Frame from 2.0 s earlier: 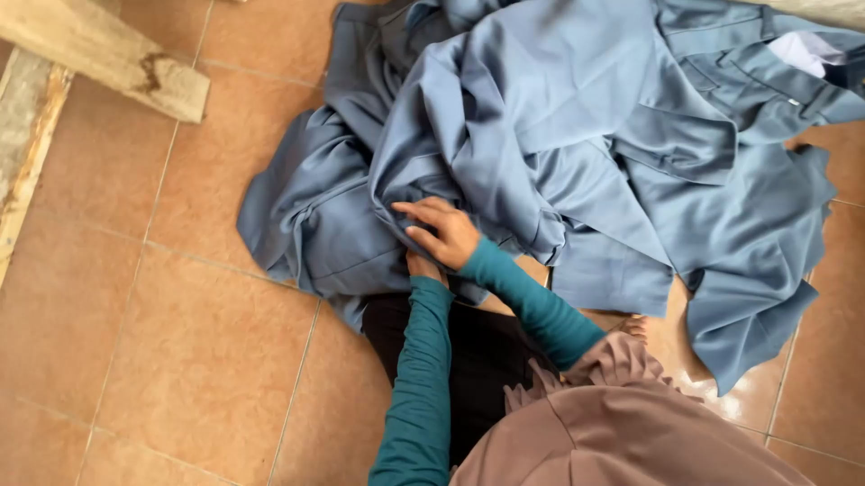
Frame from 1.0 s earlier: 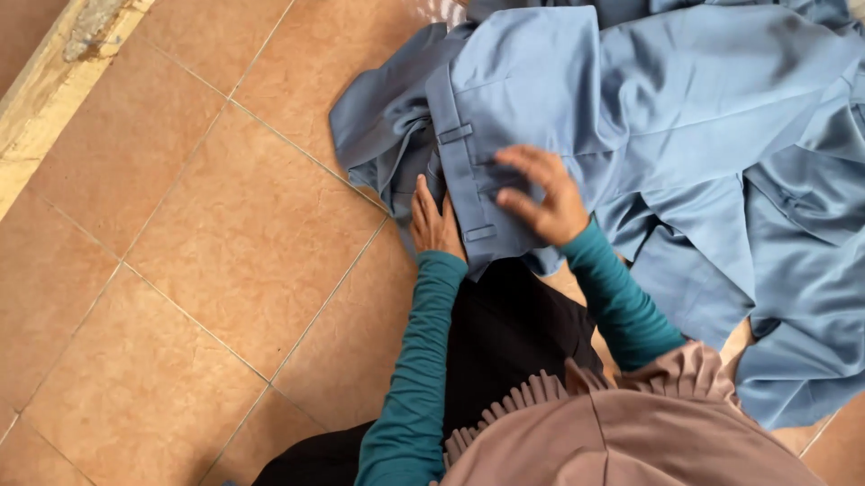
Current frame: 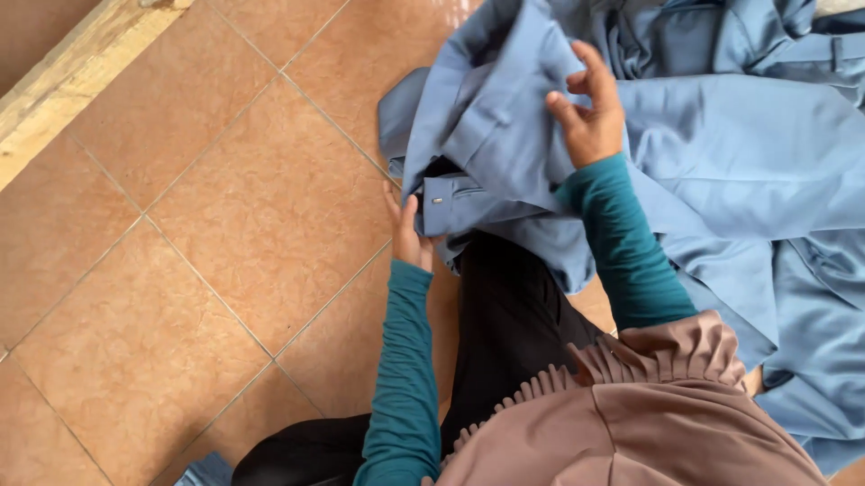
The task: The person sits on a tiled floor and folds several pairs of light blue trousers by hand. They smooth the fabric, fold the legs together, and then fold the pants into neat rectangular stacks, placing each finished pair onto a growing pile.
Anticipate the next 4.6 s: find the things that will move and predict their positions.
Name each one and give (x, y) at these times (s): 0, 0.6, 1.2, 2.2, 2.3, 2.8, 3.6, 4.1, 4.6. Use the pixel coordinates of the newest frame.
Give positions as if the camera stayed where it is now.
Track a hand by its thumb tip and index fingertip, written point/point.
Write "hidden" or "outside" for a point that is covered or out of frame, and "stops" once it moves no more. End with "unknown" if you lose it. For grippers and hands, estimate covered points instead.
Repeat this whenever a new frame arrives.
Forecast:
light blue trousers: (649, 149) (638, 152) (639, 153) (607, 160) (606, 159) (596, 172) (383, 253) (341, 290) (333, 287)
left hand: (411, 193)/(384, 181) (458, 214)/(414, 182) (441, 182)/(424, 201) (423, 193)/(410, 192) (413, 189)/(416, 190) (399, 185)/(391, 195) (219, 392)/(224, 397) (246, 394)/(282, 397) (235, 388)/(253, 372)
right hand: (551, 99)/(579, 49) (508, 189)/(525, 160) (559, 101)/(559, 108) (448, 168)/(448, 157) (447, 162)/(439, 157) (483, 241)/(487, 186) (328, 347)/(276, 342) (316, 365)/(291, 357) (391, 343)/(360, 315)

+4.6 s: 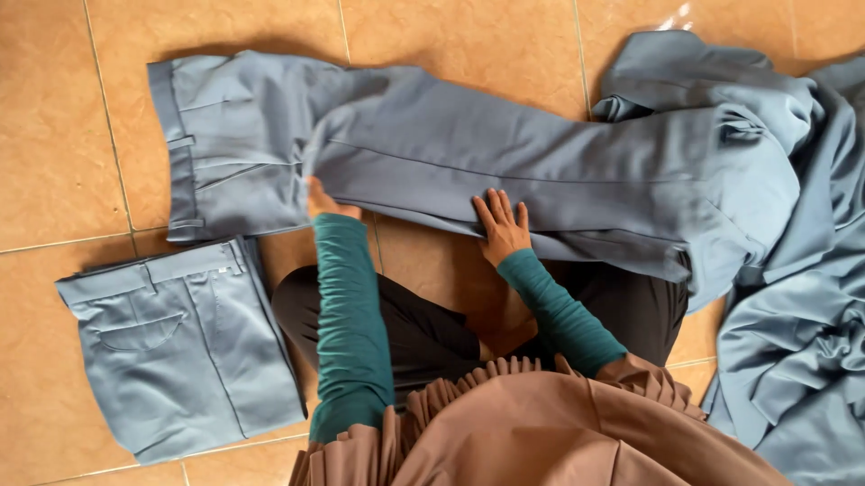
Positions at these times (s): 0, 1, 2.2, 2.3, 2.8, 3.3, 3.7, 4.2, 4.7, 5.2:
light blue trousers: (466, 155) (375, 149) (362, 158) (366, 155) (379, 157) (382, 159) (393, 162) (415, 166) (459, 172) (378, 160)
left hand: (307, 182)/(321, 181) (396, 223)/(395, 197) (382, 231)/(380, 224) (382, 230)/(380, 225) (405, 226)/(403, 218) (399, 235)/(394, 233) (417, 212)/(415, 198) (467, 204)/(448, 177) (566, 210)/(557, 181) (382, 180)/(384, 193)
right hand: (481, 242)/(475, 197) (543, 168)/(579, 149) (535, 234)/(559, 231) (547, 214)/(568, 208) (586, 175)/(604, 168) (591, 171)/(607, 171) (607, 175)/(613, 179) (643, 200)/(625, 184) (671, 157)/(695, 96) (458, 161)/(480, 109)

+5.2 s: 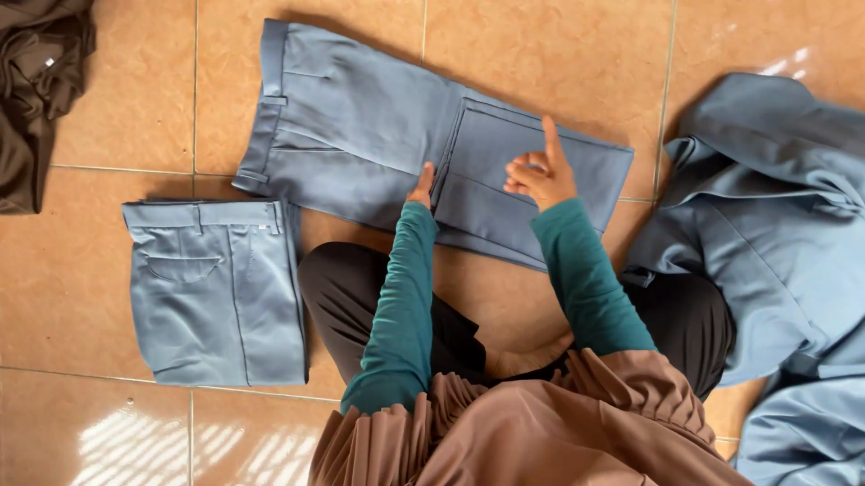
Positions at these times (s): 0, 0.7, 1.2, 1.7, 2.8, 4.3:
left hand: (431, 171)/(431, 185) (439, 207)/(418, 200) (441, 222)/(428, 208) (445, 173)/(437, 169) (501, 184)/(499, 155) (481, 210)/(465, 178)
right hand: (510, 169)/(545, 121) (524, 215)/(521, 205) (579, 159)/(582, 149) (597, 154)/(602, 148) (511, 189)/(523, 163) (611, 217)/(629, 205)

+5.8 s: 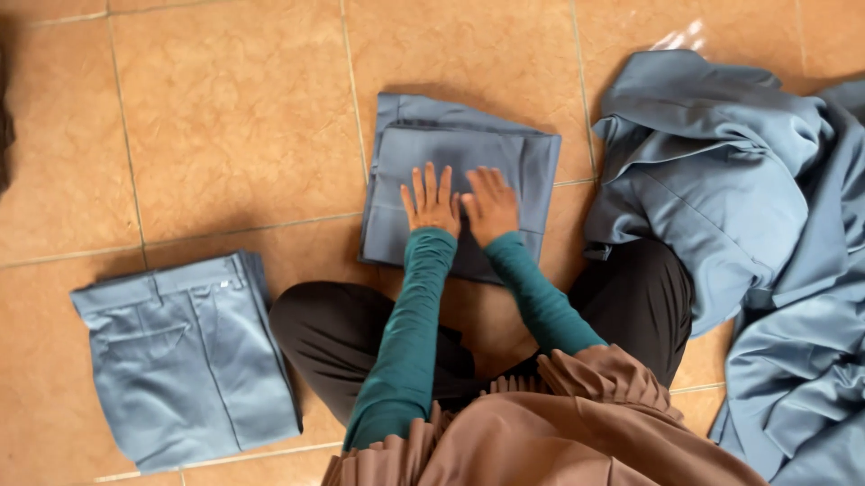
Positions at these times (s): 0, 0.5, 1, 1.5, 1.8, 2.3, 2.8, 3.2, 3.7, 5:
light blue trousers: (459, 186) (459, 187) (461, 186) (469, 181) (471, 193) (420, 221) (458, 181) (468, 173) (474, 185) (481, 180)
left hand: (454, 194)/(447, 167) (463, 194)/(455, 168) (460, 198)/(450, 171) (419, 228)/(376, 202) (426, 236)/(387, 222) (469, 229)/(409, 213) (490, 252)/(487, 286) (449, 252)/(436, 257) (503, 243)/(500, 232) (496, 234)/(496, 203)
right hand: (465, 194)/(469, 172) (522, 151)/(548, 124) (491, 221)/(509, 192) (504, 209)/(518, 177) (488, 290)/(496, 223) (495, 261)/(482, 226) (500, 226)/(512, 207) (526, 228)/(538, 204) (543, 197)/(560, 176) (498, 208)/(515, 180)

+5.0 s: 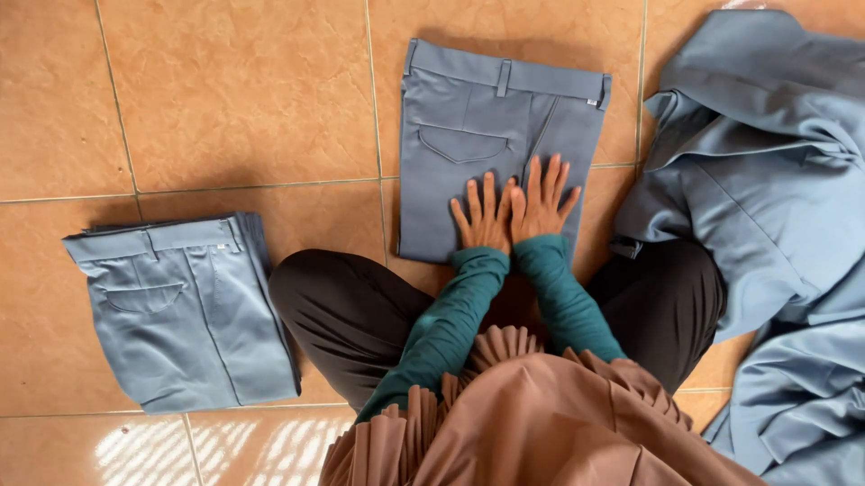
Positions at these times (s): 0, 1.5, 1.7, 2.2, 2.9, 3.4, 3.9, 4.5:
light blue trousers: (497, 155) (506, 158) (509, 154) (369, 139) (192, 298) (195, 306) (182, 312) (182, 312)
left hand: (507, 216)/(512, 183) (449, 161)/(425, 159) (446, 155)/(420, 152) (296, 139)/(276, 133) (130, 314)/(106, 320) (152, 325)/(123, 338) (204, 229)/(174, 213) (203, 230)/(168, 214)
right hand: (513, 190)/(536, 159) (560, 170)/(579, 165) (559, 166)/(579, 160) (428, 140)/(444, 140) (244, 302)/(262, 267) (255, 302)/(261, 253) (207, 229)/(196, 197) (209, 228)/(194, 197)

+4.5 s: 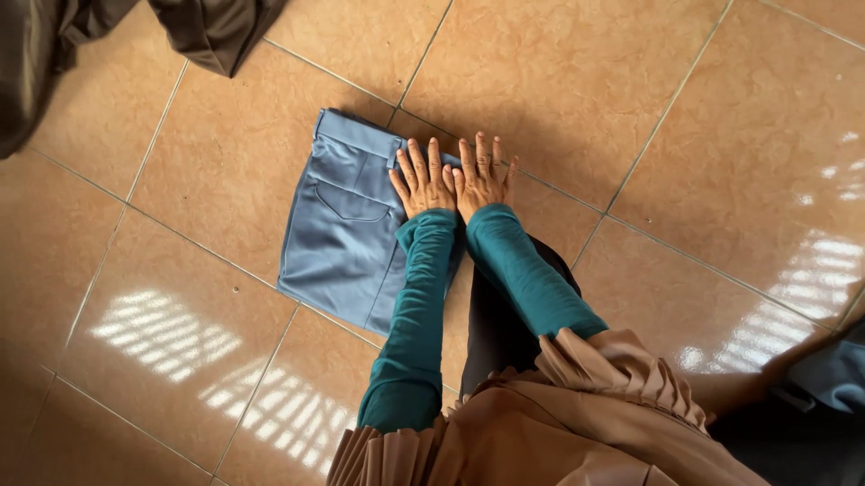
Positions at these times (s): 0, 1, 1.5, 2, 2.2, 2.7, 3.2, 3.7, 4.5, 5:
left hand: (448, 169)/(432, 141) (756, 267)/(772, 231) outside outside outside outside outside outside outside outside
right hand: (456, 171)/(463, 140) (768, 272)/(814, 261) outside outside outside outside outside outside outside outside

